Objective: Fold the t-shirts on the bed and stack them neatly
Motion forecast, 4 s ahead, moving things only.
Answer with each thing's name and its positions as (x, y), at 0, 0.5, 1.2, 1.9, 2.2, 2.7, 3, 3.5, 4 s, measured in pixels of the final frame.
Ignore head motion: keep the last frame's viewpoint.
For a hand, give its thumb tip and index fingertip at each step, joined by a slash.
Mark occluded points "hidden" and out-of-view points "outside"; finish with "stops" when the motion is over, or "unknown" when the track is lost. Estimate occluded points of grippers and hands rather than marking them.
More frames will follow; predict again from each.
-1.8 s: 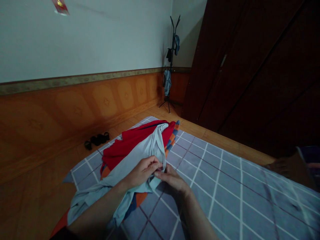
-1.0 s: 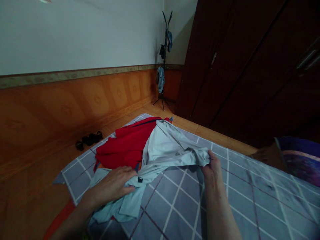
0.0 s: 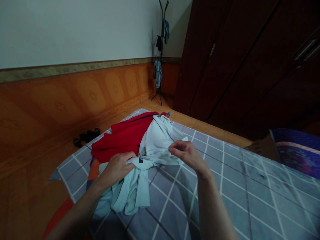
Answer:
light gray t-shirt: (147, 160) (158, 154) (157, 151) (156, 154) (156, 153) (161, 153) (160, 154) (165, 152) (173, 156)
left hand: (132, 162)/(137, 163) (139, 161)/(140, 152) (143, 157)/(141, 145) (136, 149)/(136, 149) (129, 143)/(132, 145) (148, 169)/(153, 149) (149, 166)/(151, 169) (149, 154)/(149, 149) (151, 157)/(157, 157)
right hand: (168, 150)/(167, 151) (175, 143)/(172, 145) (156, 180)/(156, 157) (168, 158)/(170, 156) (172, 162)/(172, 160) (171, 157)/(171, 149) (170, 159)/(169, 151) (199, 161)/(195, 163) (197, 185)/(196, 183)

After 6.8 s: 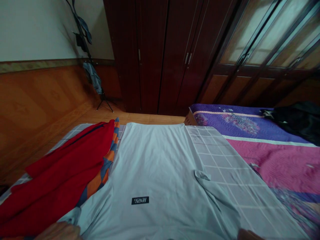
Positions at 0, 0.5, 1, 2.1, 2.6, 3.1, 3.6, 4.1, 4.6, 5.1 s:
light gray t-shirt: hidden (156, 180) (155, 181) (157, 186) (158, 186) (160, 186) (157, 185) (157, 181) (154, 181) (158, 170)

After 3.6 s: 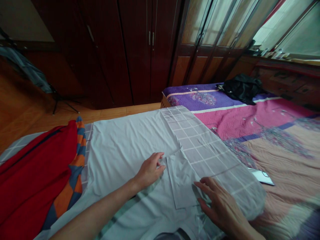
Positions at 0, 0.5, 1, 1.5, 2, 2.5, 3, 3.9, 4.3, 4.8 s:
light gray t-shirt: (138, 170) (138, 166) (135, 167) (138, 156) (130, 165) (131, 161) (132, 160) (126, 162) (125, 165) (136, 164)
left hand: (163, 166)/(165, 154) (175, 159)/(179, 152) (175, 159)/(177, 154) (154, 161)/(156, 151) outside/(51, 222) (37, 227)/(41, 231) outside outside outside outside/(73, 239)
right hand: (202, 197)/(194, 185) (211, 192)/(208, 187) (180, 175)/(180, 157) (180, 180)/(176, 161) outside/(89, 232) outside outside/(74, 237) (64, 194)/(63, 198) (73, 188)/(72, 190) (97, 184)/(104, 180)

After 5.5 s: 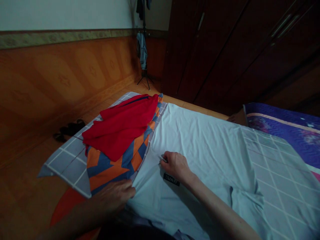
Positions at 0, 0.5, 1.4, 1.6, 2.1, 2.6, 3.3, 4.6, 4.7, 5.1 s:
light gray t-shirt: (198, 165) (197, 163) (196, 154) (191, 155) (187, 151) (191, 150) (192, 148) (190, 149) (194, 147) (195, 146)
left hand: (124, 199)/(129, 202) (144, 175)/(144, 177) (176, 116)/(175, 110) (176, 116)/(175, 110) (175, 116)/(174, 109) (174, 117)/(173, 109) (173, 108)/(171, 107) unknown
right hand: (165, 160)/(165, 161) (161, 166)/(159, 155) (163, 158)/(163, 146) (177, 135)/(181, 126) (232, 127)/(238, 124) (241, 132)/(242, 134) unknown

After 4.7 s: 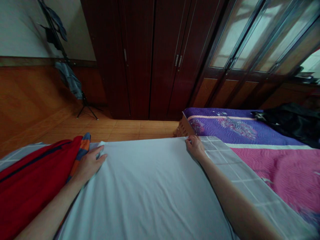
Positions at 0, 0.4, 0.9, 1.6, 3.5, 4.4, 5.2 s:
light gray t-shirt: (149, 195) (149, 195) (146, 196) (147, 199) outside outside outside
left hand: (106, 153)/(105, 147) (111, 157)/(110, 146) (125, 171)/(126, 154) (128, 170)/(125, 152) unknown
right hand: (187, 140)/(186, 142) (181, 143)/(182, 135) (170, 152)/(172, 141) (173, 150)/(175, 139) unknown

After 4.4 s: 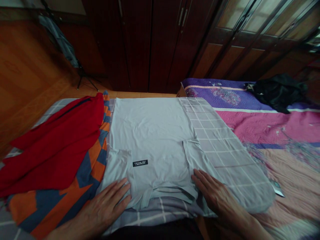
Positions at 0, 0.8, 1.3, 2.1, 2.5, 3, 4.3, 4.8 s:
light gray t-shirt: (153, 150) (155, 144) (154, 121) (152, 119) (153, 121) (156, 143) (157, 139) (156, 139)
left hand: (116, 201)/(128, 199) (109, 179)/(125, 181) (122, 105)/(129, 103) (127, 117)/(127, 117) (113, 140)/(122, 141) (119, 148)/(125, 145) (143, 119)/(144, 120) (146, 125)/(147, 118)
right hand: (210, 188)/(192, 178) (208, 170)/(205, 177) (177, 104)/(174, 107) (186, 124)/(181, 119) (195, 132)/(190, 134) (206, 143)/(201, 140) (175, 113)/(175, 115) (171, 115)/(170, 111)

